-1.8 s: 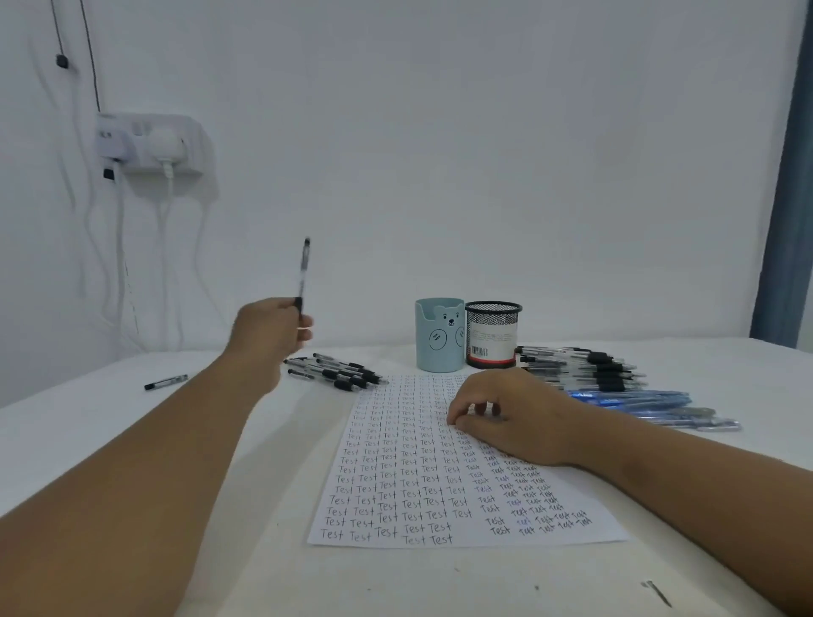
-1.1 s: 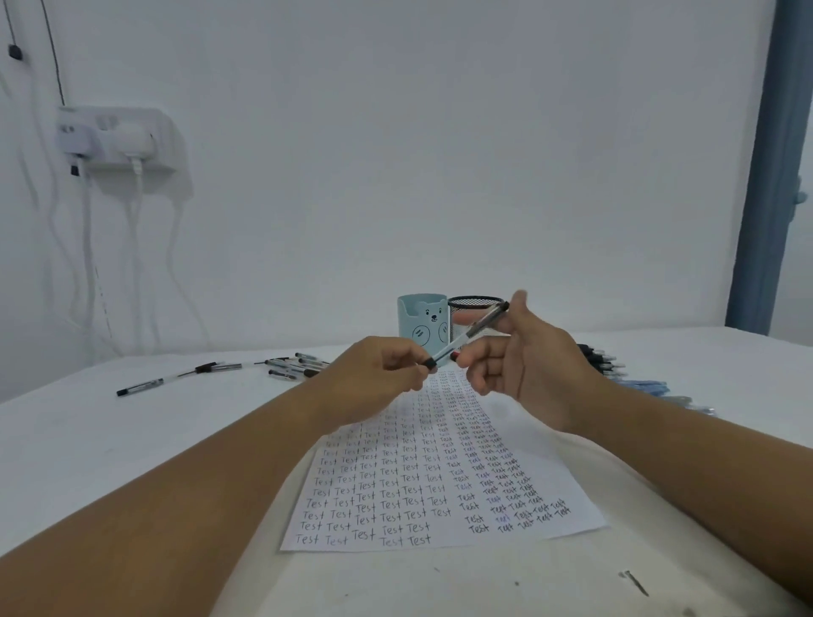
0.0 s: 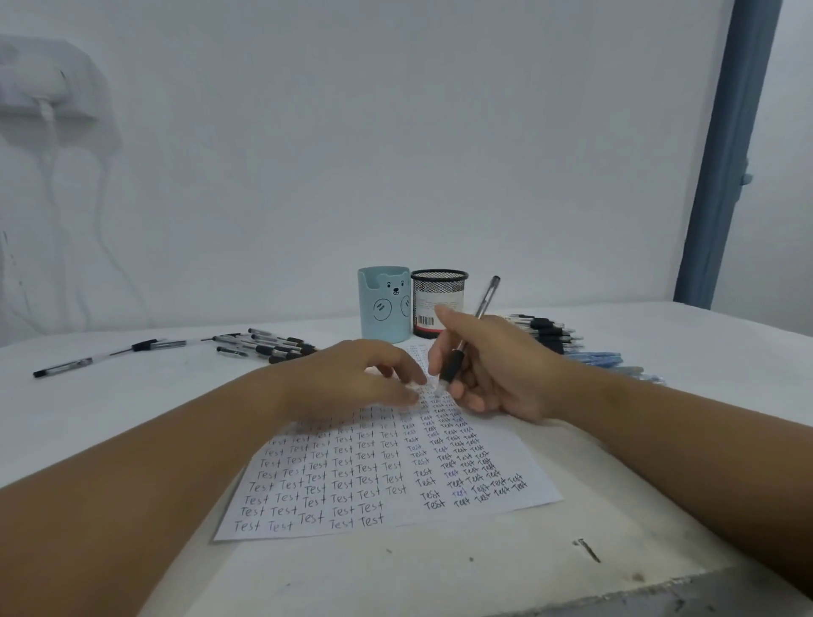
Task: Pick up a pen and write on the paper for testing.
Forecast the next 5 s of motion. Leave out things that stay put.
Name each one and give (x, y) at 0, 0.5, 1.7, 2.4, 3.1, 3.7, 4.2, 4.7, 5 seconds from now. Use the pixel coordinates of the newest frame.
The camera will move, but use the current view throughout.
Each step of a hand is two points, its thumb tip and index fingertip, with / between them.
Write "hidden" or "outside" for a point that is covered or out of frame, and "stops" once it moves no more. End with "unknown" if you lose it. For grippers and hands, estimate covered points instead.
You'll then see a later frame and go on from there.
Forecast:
clear pen with black grip: (471, 331) (552, 373) (546, 378) (549, 378) (550, 378) (467, 303) (445, 315) (526, 320) (522, 320)
left hand: (421, 394)/(431, 385) (431, 419)/(439, 389) (423, 419)/(432, 388) stops
right hand: (434, 307)/(432, 371) (467, 431)/(517, 426) (491, 431)/(536, 422) (494, 429)/(539, 421) (495, 429)/(541, 416) (432, 283)/(442, 296) (432, 312)/(435, 326) (520, 317)/(512, 319) (530, 322)/(510, 321)

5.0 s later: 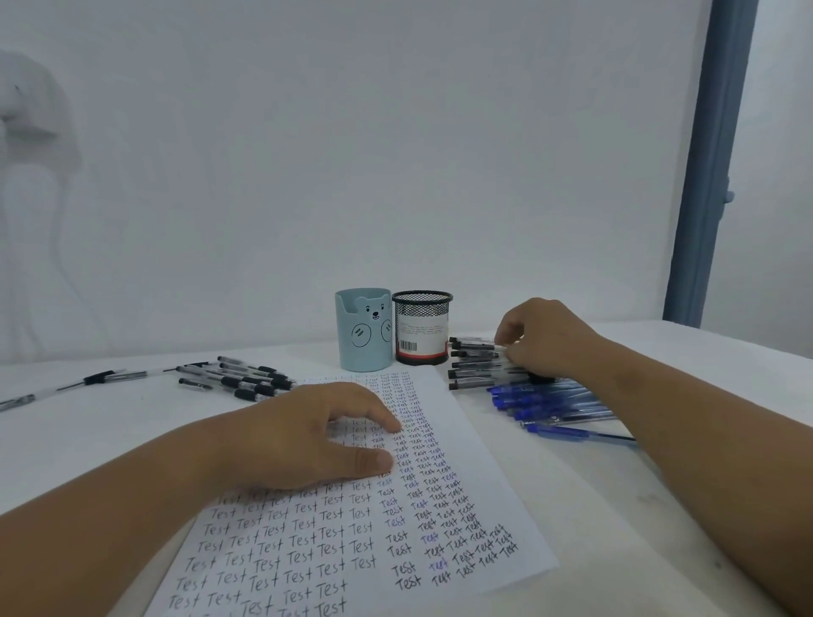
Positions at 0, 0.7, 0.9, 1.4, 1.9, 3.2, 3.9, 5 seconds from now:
clear pen with black grip: hidden hidden (217, 378) (220, 367) (314, 325) (432, 350) (473, 385) (516, 417)
left hand: (399, 461)/(411, 422) (214, 401)/(249, 387) (237, 396)/(248, 392) (239, 363)/(244, 370) (271, 320)/(275, 311) (350, 360)/(378, 377) (383, 489)/(397, 430) (377, 492)/(394, 433)
right hand: (519, 348)/(497, 348) (367, 432)/(353, 426) (371, 437)/(361, 438) (372, 439)/(363, 438) (376, 391)/(361, 367) (406, 346)/(414, 348) (401, 460)/(462, 443) (450, 488)/(504, 490)

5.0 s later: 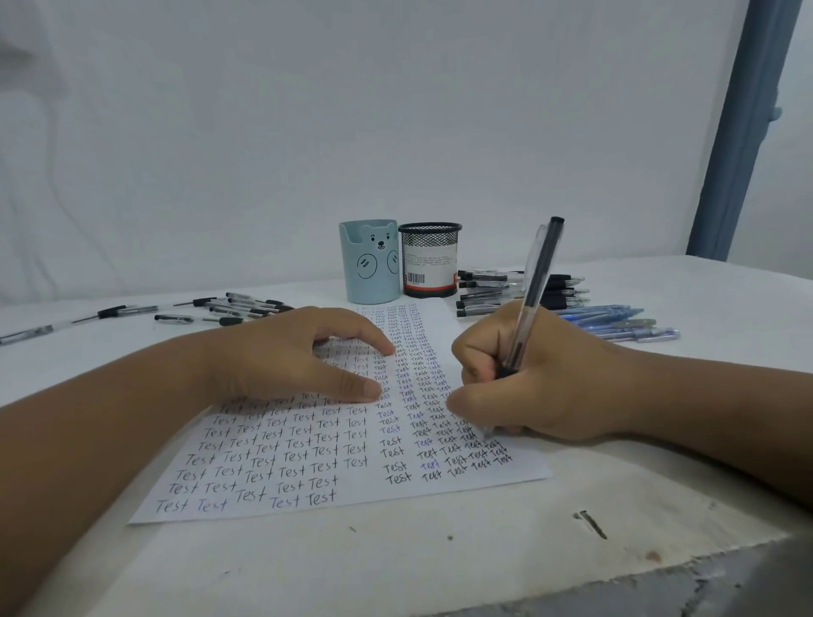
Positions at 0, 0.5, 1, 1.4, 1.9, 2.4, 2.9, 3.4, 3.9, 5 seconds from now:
clear pen with black grip: (523, 326) (529, 325) (530, 323) (528, 321) (547, 299) (415, 227) (409, 284) (518, 258) (508, 273) hidden
clear pen with black grip: (206, 321) (206, 321) (206, 321) (206, 321) (206, 321) (206, 321) (206, 321) (206, 321) (206, 321) (278, 231)
left hand: (381, 401)/(399, 353) (380, 402)/(400, 352) (381, 401)/(400, 352) (379, 403)/(399, 353) (382, 400)/(400, 350) (382, 397)/(398, 348) (385, 390)/(399, 349) (366, 329)/(374, 313) (332, 318)/(342, 307) (231, 210)/(211, 193)
right hand: (455, 397)/(508, 393) (459, 396)/(513, 388) (464, 396)/(515, 387) (468, 395)/(517, 384) (441, 351)/(523, 355) (390, 230)/(398, 253) (397, 277)/(397, 295) (531, 251)/(510, 253) (522, 259)/(498, 263) (363, 338)/(351, 337)

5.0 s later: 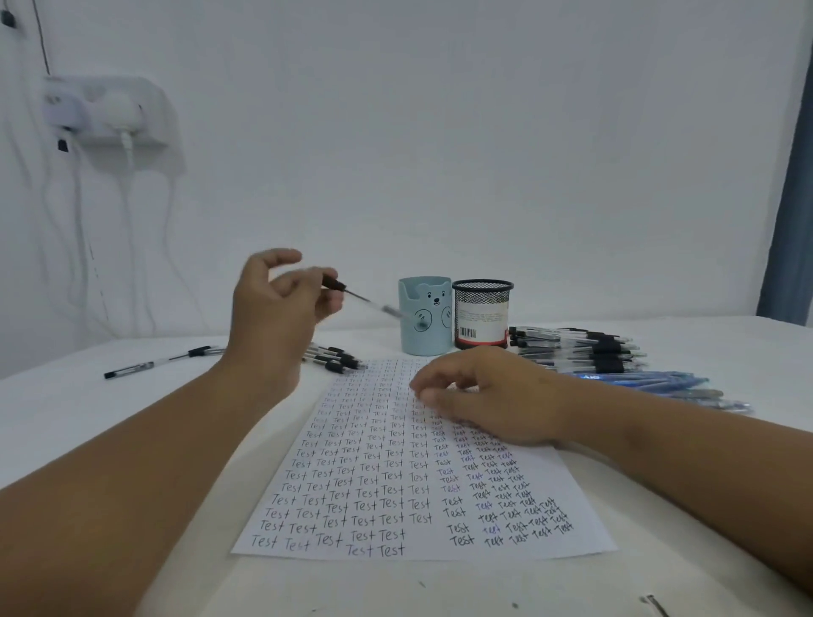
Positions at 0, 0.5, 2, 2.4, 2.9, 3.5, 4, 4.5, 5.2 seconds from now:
clear pen with black grip: (353, 294) (446, 322) (574, 397) (571, 398) (574, 395) (574, 397) (574, 395) (561, 345) (478, 337)
left hand: (315, 275)/(302, 262) (406, 372)/(421, 351) (455, 450)/(459, 399) (455, 451)/(458, 399) (457, 452)/(458, 399) (457, 452)/(460, 401) (456, 452)/(458, 400) (457, 450)/(457, 397) (453, 444)/(460, 398)
right hand: (423, 393)/(410, 390) (491, 277)/(438, 314) (508, 452)/(561, 446) (508, 450)/(563, 442) (509, 448)/(562, 435) (518, 451)/(566, 436) (516, 449)/(567, 436) (498, 303)/(534, 388) (459, 336)/(472, 360)

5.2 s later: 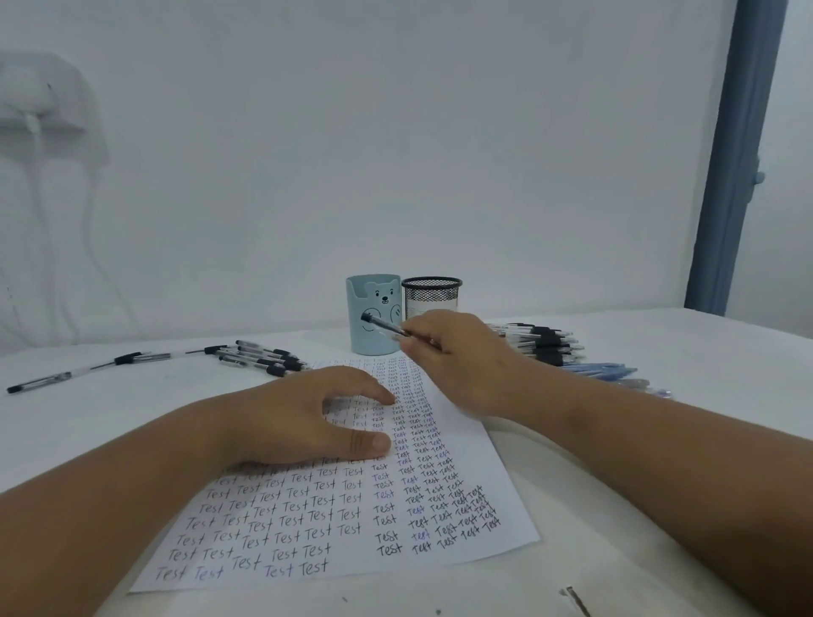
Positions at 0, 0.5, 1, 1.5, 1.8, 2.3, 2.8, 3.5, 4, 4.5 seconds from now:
clear pen with black grip: (417, 337) (516, 324) hidden hidden hidden hidden hidden hidden hidden hidden
clear pen with black grip: hidden hidden hidden hidden hidden (265, 348) (369, 317) (415, 315) (482, 353) (518, 383)
left hand: (391, 447)/(403, 399) (388, 443)/(399, 399) (390, 434)/(398, 392) (261, 355)/(284, 342) (242, 371)/(280, 360) (287, 353)/(311, 341) (337, 352)/(325, 352) (386, 358)/(387, 349) (399, 468)/(414, 412) (394, 476)/(414, 411)
right hand: (402, 336)/(415, 360) (526, 312)/(504, 306) (492, 319)/(491, 319) (473, 309)/(468, 321) (369, 381)/(354, 365) (356, 414)/(344, 413) (424, 274)/(386, 299) (378, 316)/(397, 332) (418, 407)/(448, 407) (442, 452)/(490, 451)

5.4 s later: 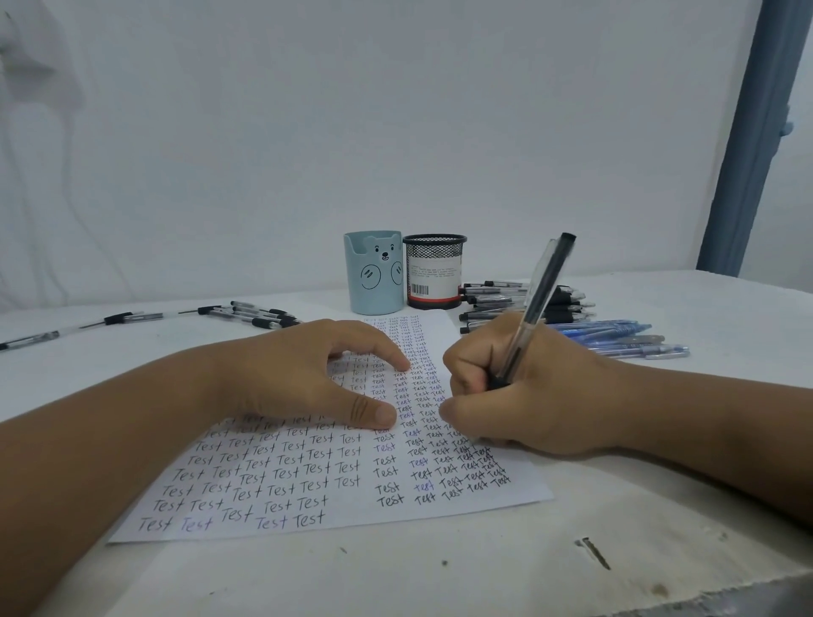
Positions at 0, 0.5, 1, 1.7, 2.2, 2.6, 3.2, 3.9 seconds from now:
clear pen with black grip: (523, 336) (525, 334) (524, 331) (525, 329) (473, 232) (431, 275) (425, 286) (510, 284)
left hand: (397, 429)/(418, 370) (397, 429)/(416, 370) (396, 428)/(417, 368) (396, 429)/(415, 369) (397, 426)/(413, 361) (402, 423)/(416, 366) (389, 366)/(388, 346) (380, 350)/(379, 338)
right hand: (449, 405)/(500, 399) (453, 404)/(503, 397) (456, 403)/(505, 397) (461, 403)/(509, 391) (404, 220)/(427, 257) (401, 278)/(413, 298) (412, 284)/(405, 287) (531, 279)/(511, 275)

